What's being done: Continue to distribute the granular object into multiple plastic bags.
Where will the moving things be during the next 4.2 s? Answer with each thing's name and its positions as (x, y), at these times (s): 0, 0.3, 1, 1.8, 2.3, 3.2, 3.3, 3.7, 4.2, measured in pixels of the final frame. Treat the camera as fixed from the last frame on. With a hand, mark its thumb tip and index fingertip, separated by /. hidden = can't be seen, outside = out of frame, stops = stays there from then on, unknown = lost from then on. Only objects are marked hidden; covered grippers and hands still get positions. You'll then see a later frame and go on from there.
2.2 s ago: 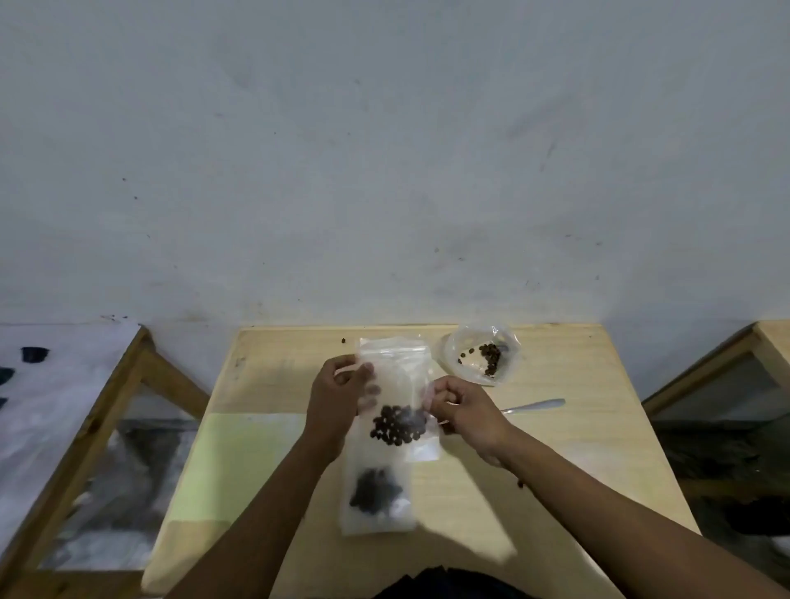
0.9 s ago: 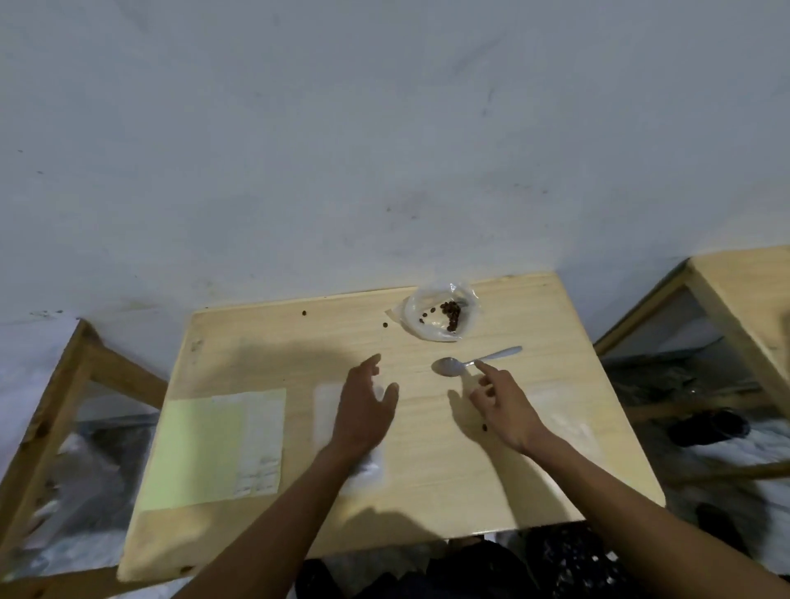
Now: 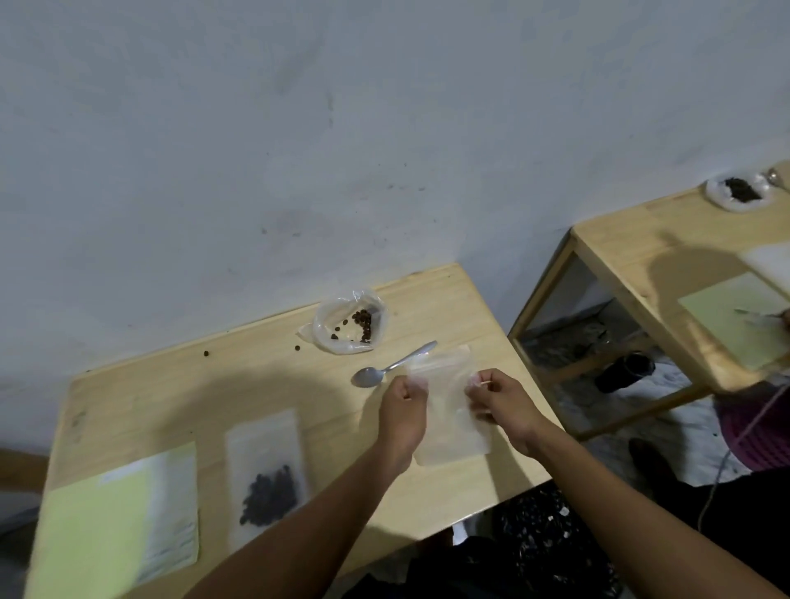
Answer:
clear zip pouch: (447, 405) (378, 396) (301, 382) (313, 392) (317, 387) (314, 364) (319, 370) (317, 364) (293, 382)
left hand: (421, 387)/(429, 385) (356, 367)/(367, 365) (276, 355)/(264, 359) (288, 371)/(292, 373) (293, 394)/(300, 353) (331, 389)/(291, 338) (348, 409)/(292, 339) (324, 397)/(291, 346) (304, 398)/(274, 362)
right hand: (466, 389)/(470, 389) (407, 328)/(396, 351) (292, 359)/(302, 370) (310, 382)/(314, 390) (317, 379)/(330, 382) (334, 334)/(343, 342) (337, 338)/(349, 344) (353, 335)/(355, 347) (407, 364)/(399, 357)

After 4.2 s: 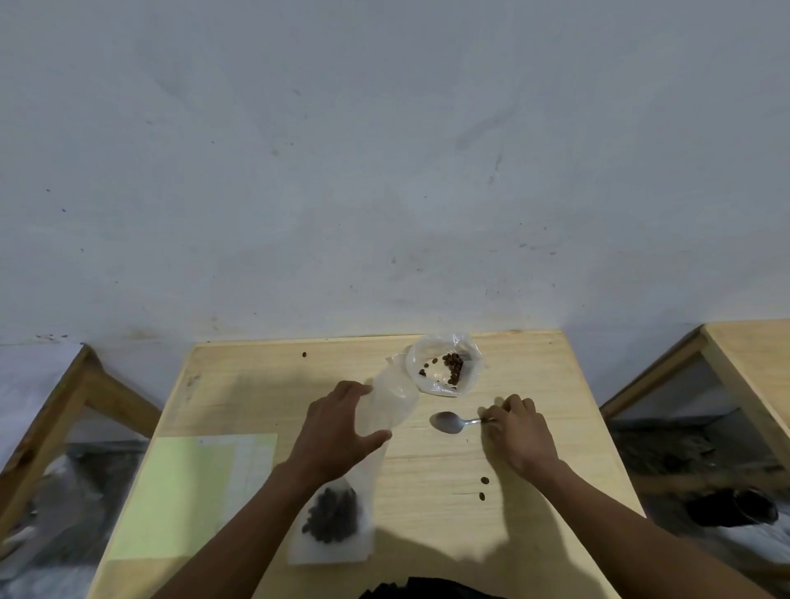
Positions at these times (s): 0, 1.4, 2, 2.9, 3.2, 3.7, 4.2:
clear zip pouch: (384, 410) (432, 403) (441, 411) (406, 385) (409, 383) (427, 396) (441, 410)
metal spoon: (472, 421) (473, 291) (471, 344) (465, 297) (444, 276) (481, 323) (470, 349)
left hand: (393, 431)/(371, 386) (426, 422)/(429, 376) (443, 426)/(440, 381) (410, 396)/(400, 348) (415, 396)/(403, 350) (421, 418)/(420, 367) (437, 429)/(440, 380)
right hand: (492, 425)/(484, 414) (502, 361)/(493, 345) (511, 385)/(492, 384) (514, 330)/(492, 339) (485, 333)/(469, 339) (512, 371)/(501, 364) (505, 399)/(487, 398)

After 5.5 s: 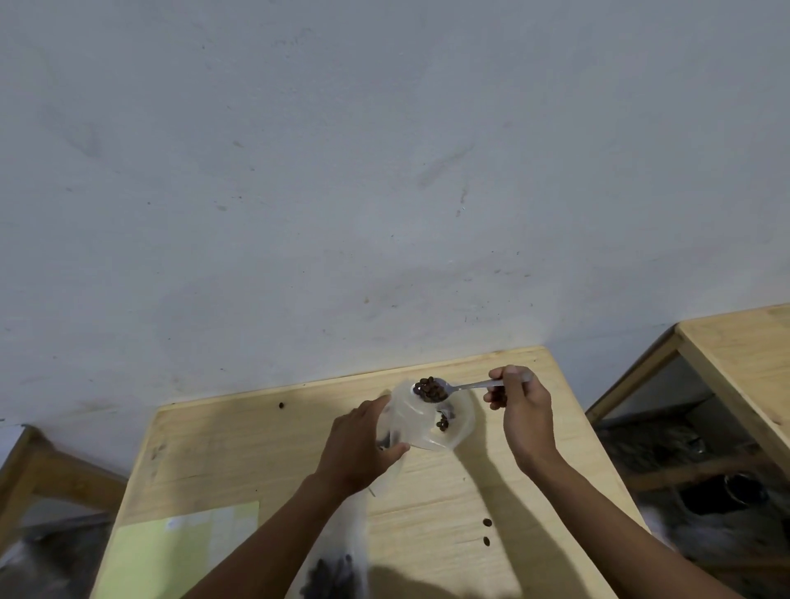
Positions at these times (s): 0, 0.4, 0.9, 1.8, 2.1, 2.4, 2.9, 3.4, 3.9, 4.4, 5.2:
clear zip pouch: (400, 430) (403, 430) (429, 450) (423, 467) (420, 464) (427, 468) (426, 460) (419, 452) (423, 442) (441, 436) (432, 453)
metal spoon: (467, 387) (446, 393) (482, 422) (462, 444) (471, 440) (503, 428) (493, 430) (497, 419) (503, 414) (495, 409) (490, 403)
left hand: (410, 445)/(391, 393) (416, 445)/(393, 391) (426, 479)/(425, 417) (416, 484)/(423, 425) (409, 485)/(412, 431) (421, 491)/(421, 440) (434, 477)/(422, 418) (431, 463)/(412, 409) (418, 463)/(421, 411) (434, 457)/(439, 403) (444, 473)/(433, 410)
right hand: (511, 370)/(491, 379) (472, 374)/(457, 382) (524, 411)/(507, 411) (486, 449)/(472, 435) (496, 455)/(486, 440) (522, 437)/(512, 423) (528, 426)/(504, 425) (519, 389)/(494, 404) (531, 403)/(509, 414) (507, 428)/(500, 419) (511, 412)/(493, 402)

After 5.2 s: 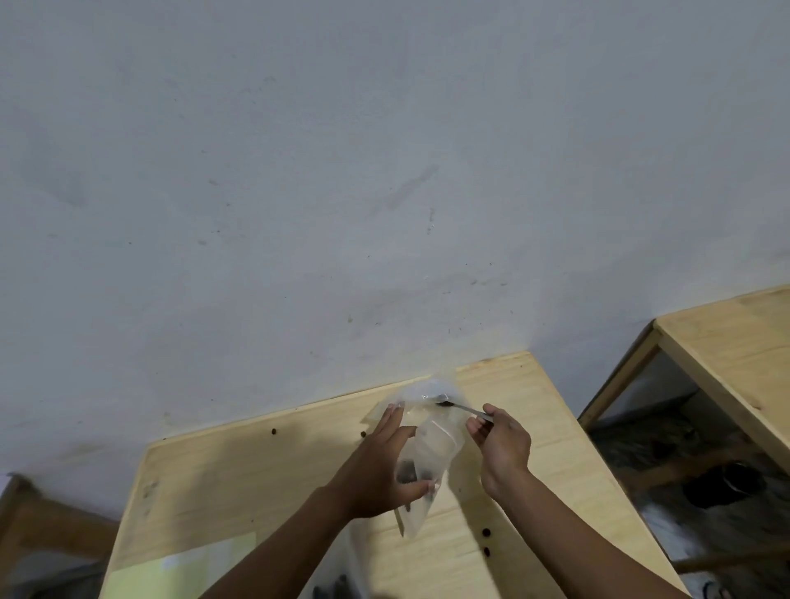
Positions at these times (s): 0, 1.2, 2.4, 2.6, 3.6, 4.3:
clear zip pouch: (423, 466) (409, 481) (406, 488) (414, 488) (390, 501) (357, 511)
metal spoon: (468, 409) (470, 414) (490, 499) stops
left hand: (436, 485)/(422, 423) (423, 498)/(398, 443) (428, 516)/(383, 447) (410, 488)/(384, 447) (375, 465)/(372, 476) (312, 485)/(305, 496)
right hand: (498, 418)/(481, 410) (506, 386)/(483, 398) (438, 486)/(438, 451) (433, 459)/(427, 445) (392, 464)/(394, 461) (382, 472)/(402, 483)

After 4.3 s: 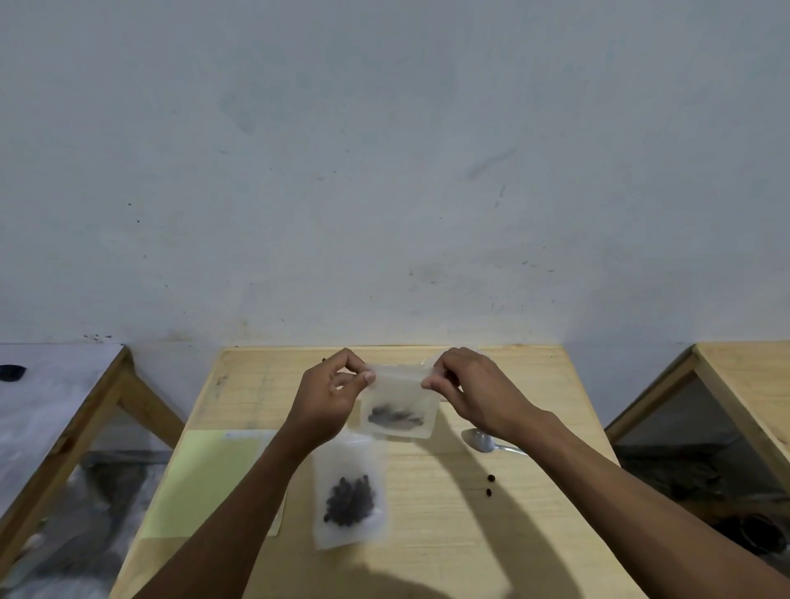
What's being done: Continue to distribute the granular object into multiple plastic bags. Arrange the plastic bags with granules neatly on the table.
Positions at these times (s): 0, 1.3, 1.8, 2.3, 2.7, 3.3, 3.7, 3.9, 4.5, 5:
clear zip pouch: (400, 401) (96, 468) (109, 481) (160, 440) (184, 426) (200, 422) (222, 413) (253, 404) (269, 376) (263, 375)
small white sticker label: hidden hidden hidden (210, 398) (219, 390) (230, 389) (247, 384) (269, 378) (283, 363) (281, 362)
left hand: (369, 375)/(363, 382) (78, 480)/(74, 449) (96, 493)/(96, 465) (162, 428)/(166, 415) (189, 392)/(208, 386) (201, 383)/(213, 396) (218, 381)/(226, 402) (247, 388)/(240, 388) (261, 391)/(256, 382) (278, 424)/(284, 423)
right hand: (425, 378)/(440, 389) (255, 479)/(252, 472) (240, 496)/(237, 500) (199, 387)/(188, 388) (208, 380)/(207, 370) (213, 385)/(232, 382) (252, 408)/(258, 402) (279, 408)/(283, 397) (291, 388)/(301, 370) (344, 401)/(346, 390)

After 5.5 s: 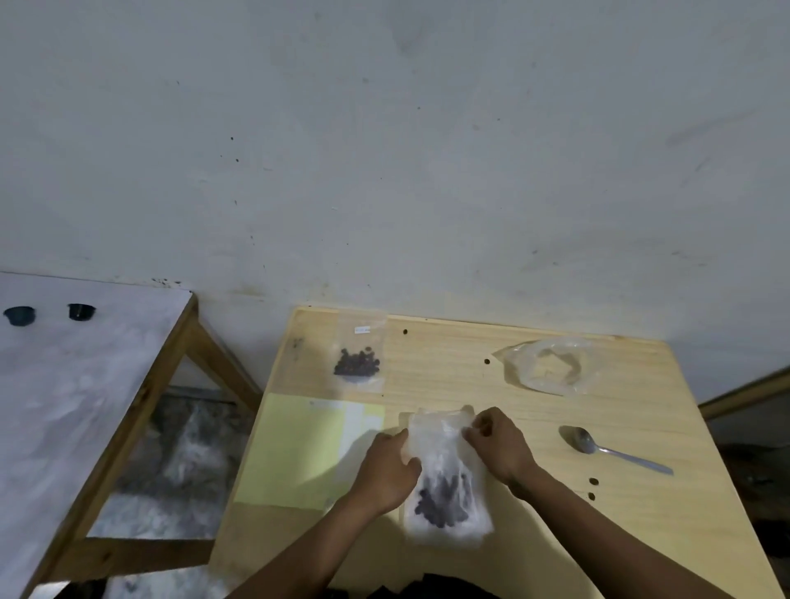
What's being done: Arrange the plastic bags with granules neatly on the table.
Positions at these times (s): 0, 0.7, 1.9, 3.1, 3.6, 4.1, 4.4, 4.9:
clear zip pouch of coffee beans: (444, 479) (257, 484) (325, 461) (347, 382) (361, 347) stops
small white sticker label: hidden hidden (319, 414) (340, 351) (361, 327) stops
left hand: (417, 458)/(407, 432) (222, 465)/(215, 443) (297, 422)/(295, 402) (323, 350)/(307, 345) (332, 359)/(326, 338) (343, 373)/(338, 348) (403, 443)/(402, 428) (407, 449)/(409, 429)
right hand: (467, 430)/(473, 428) (346, 468)/(342, 465) (329, 407)/(334, 395) (381, 399)/(374, 389) (389, 371)/(386, 355) (428, 370)/(420, 358) (480, 429)/(482, 414) (467, 422)/(472, 436)

